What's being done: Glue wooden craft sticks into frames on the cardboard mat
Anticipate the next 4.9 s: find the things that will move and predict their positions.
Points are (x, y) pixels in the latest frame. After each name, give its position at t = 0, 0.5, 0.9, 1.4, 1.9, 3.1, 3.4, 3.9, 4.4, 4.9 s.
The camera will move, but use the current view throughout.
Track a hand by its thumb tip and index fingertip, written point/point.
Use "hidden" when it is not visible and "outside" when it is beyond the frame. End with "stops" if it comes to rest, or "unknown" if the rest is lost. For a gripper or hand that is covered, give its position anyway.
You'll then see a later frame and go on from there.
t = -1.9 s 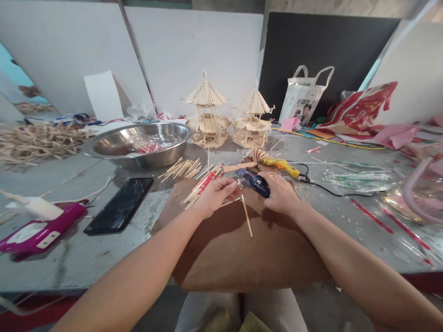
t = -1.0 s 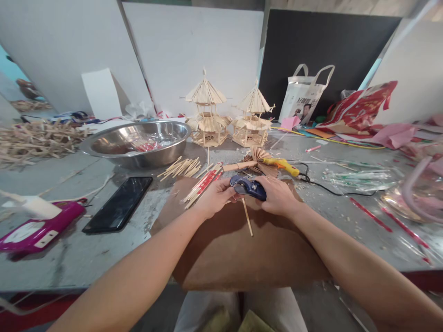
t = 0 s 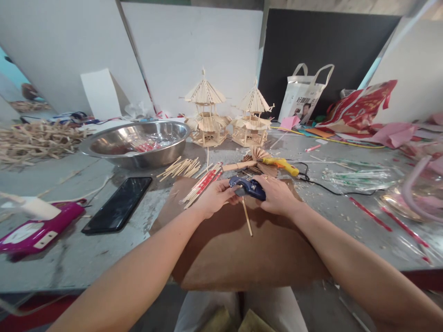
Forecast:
blue-handled cutters: (256, 190) (256, 191) (256, 191) (256, 189) (261, 187) (268, 185) (264, 186) stops
wooden stick bundle with flared end: (244, 163) (244, 163) (244, 163) (244, 163) (244, 163) (244, 163) (244, 163) (244, 163) (244, 162) (256, 148)
left hand: (241, 188)/(239, 195) (242, 190)/(240, 197) (241, 191)/(239, 197) (243, 194)/(241, 196) (231, 189)/(229, 192) (230, 189)/(227, 194) (230, 191)/(227, 195) stops
right hand: (260, 198)/(253, 183) (259, 200)/(253, 187) (259, 200)/(254, 189) (261, 199)/(253, 181) (256, 198)/(262, 186) (258, 191)/(265, 182) (266, 177)/(269, 178) (268, 170)/(275, 170) (270, 170)/(271, 171) (273, 159)/(276, 159)

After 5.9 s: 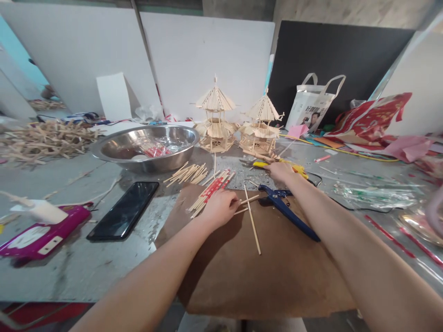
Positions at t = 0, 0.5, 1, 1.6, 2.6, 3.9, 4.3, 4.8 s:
long wooden stick: (252, 219) (252, 219) (252, 219) (252, 219) (263, 214) (253, 188) (254, 179) (246, 183)
left hand: (238, 202)/(235, 208) (238, 203)/(234, 208) (240, 204)/(238, 207) (237, 202)/(237, 202) (238, 207)/(238, 208) (235, 199)/(237, 193) (228, 192)/(232, 189) (243, 199)/(244, 194)
right hand: (270, 173)/(264, 170) (271, 174)/(268, 173) (258, 192)/(257, 192) (256, 207)/(252, 207) (259, 210)/(262, 213) (264, 196)/(263, 198) (268, 191)/(265, 192) (257, 203)/(254, 204)

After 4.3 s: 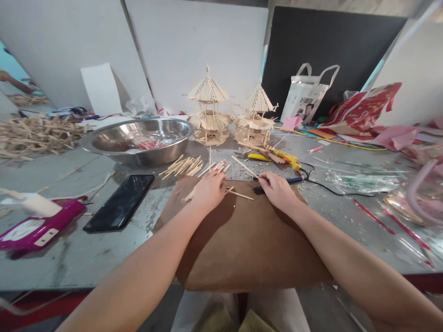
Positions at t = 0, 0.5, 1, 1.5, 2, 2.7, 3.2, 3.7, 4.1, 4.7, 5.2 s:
yellow hot glue gun: (289, 160) (289, 160) (289, 160) (289, 160) (289, 160) (289, 160) (289, 160) (289, 160) (288, 159) (293, 160) (301, 149)
long wooden stick: (248, 169) (240, 173) (231, 179) stops
short wooden stick: (240, 194) (240, 194) (240, 194) (240, 194) (249, 201) (251, 199) stops
short wooden stick: (228, 191) (228, 191) (228, 191) (228, 191) (232, 193) (233, 196) (231, 190) (231, 191) (236, 191) (245, 197) (238, 188)
left hand: (223, 183)/(226, 179) (237, 187)/(238, 184) (222, 180)/(223, 180) (219, 181)/(218, 183) (225, 194)/(224, 197) (228, 196)/(226, 198) (227, 191)/(224, 193) (229, 194)/(230, 194) (231, 193)/(231, 197) (242, 199)/(241, 201) (235, 190)/(234, 193)
right hand: (261, 180)/(258, 181) (250, 192)/(248, 194) (253, 188)/(249, 183) (256, 199)/(254, 201) (263, 200)/(262, 203) (241, 206)/(241, 209) (261, 185)/(263, 186) (292, 166)/(295, 159) (294, 167)/(294, 167) (294, 171)/(296, 171) (287, 164)/(292, 163)

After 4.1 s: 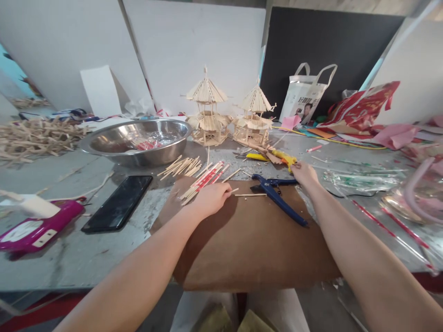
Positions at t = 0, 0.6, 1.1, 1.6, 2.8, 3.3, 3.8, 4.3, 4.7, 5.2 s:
yellow hot glue gun: (287, 159) (291, 160) (298, 148) (272, 165) (267, 167) (266, 167) (266, 167) (267, 167) (267, 167) (270, 165)
short wooden stick: (233, 191) (240, 197) (235, 189) (235, 175) (234, 175) (234, 175) (234, 175) (233, 176) (233, 176) (235, 186)
left hand: (229, 193)/(229, 197) (240, 199)/(239, 201) (232, 191)/(232, 193) (229, 181)/(230, 187) (228, 180)/(228, 188) (228, 180)/(228, 189) (228, 180)/(228, 189) (228, 180)/(228, 189) (228, 180)/(228, 189) (235, 190)/(232, 190)
right hand: (292, 167)/(293, 167) (292, 170)/(295, 171) (285, 164)/(290, 162) (267, 181)/(266, 179) (264, 177)/(268, 183) (264, 178)/(270, 184) (264, 177)/(270, 184) (265, 177)/(271, 184) (265, 177)/(270, 183) (266, 173)/(269, 179)

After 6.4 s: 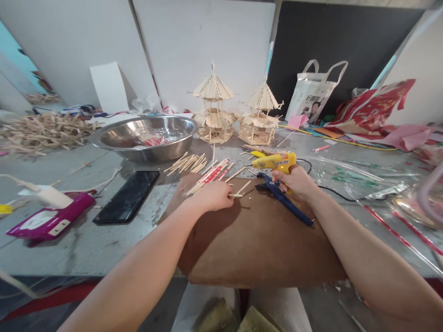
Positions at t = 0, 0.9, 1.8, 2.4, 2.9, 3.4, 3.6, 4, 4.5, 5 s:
blue-handled cutters: (275, 189) (275, 189) (275, 189) (275, 189) (275, 189) (275, 189) (275, 189) (275, 189) (275, 189) (280, 171)
yellow hot glue gun: (278, 162) (267, 181) (264, 181) (267, 176) (292, 156) (315, 152) (309, 157) (299, 164) (305, 166) (305, 166)
short wooden stick: (235, 196) (230, 179) (229, 180) (227, 181) (227, 183) (228, 183) (229, 183) (230, 183) (234, 181) (237, 185)
short wooden stick: (243, 188) (228, 165) (229, 166) (229, 168) (231, 168) (233, 168) (233, 168) (235, 169) (244, 179) (246, 183)
left hand: (229, 199)/(227, 202) (231, 174)/(218, 179) (233, 175)/(223, 180) (232, 175)/(221, 181) (234, 176)/(226, 181) (236, 177)/(229, 183) (236, 177)/(229, 183) (237, 179)/(232, 184) (243, 191)/(238, 195) (244, 195)/(239, 201)
right hand: (272, 172)/(275, 178) (263, 191)/(263, 181) (261, 192)/(262, 182) (265, 186)/(265, 177) (289, 163)/(293, 161) (305, 160)/(306, 161) unknown

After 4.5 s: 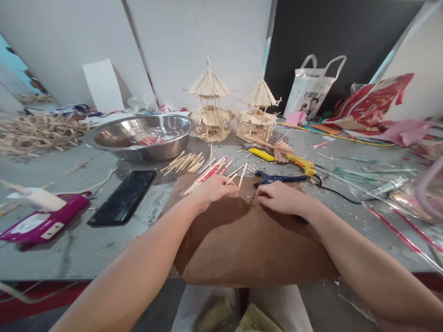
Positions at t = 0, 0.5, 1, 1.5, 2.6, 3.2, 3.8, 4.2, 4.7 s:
blue-handled cutters: (270, 180) (278, 169) (275, 174) stops
short wooden stick: (231, 180) (234, 184) (239, 194) (239, 191) (246, 195) stops
short wooden stick: (242, 178) (244, 182) (243, 204) (259, 196) (256, 196) stops
left hand: (240, 190)/(236, 194) (241, 194)/(237, 200) (241, 206)/(235, 209) (238, 192)/(236, 196) (240, 196)/(239, 197) stops
right hand: (260, 193)/(256, 196) (264, 181)/(255, 174) (248, 203)/(246, 201) (268, 197)/(264, 199) (264, 197)/(261, 200) (264, 196)/(260, 199) stops

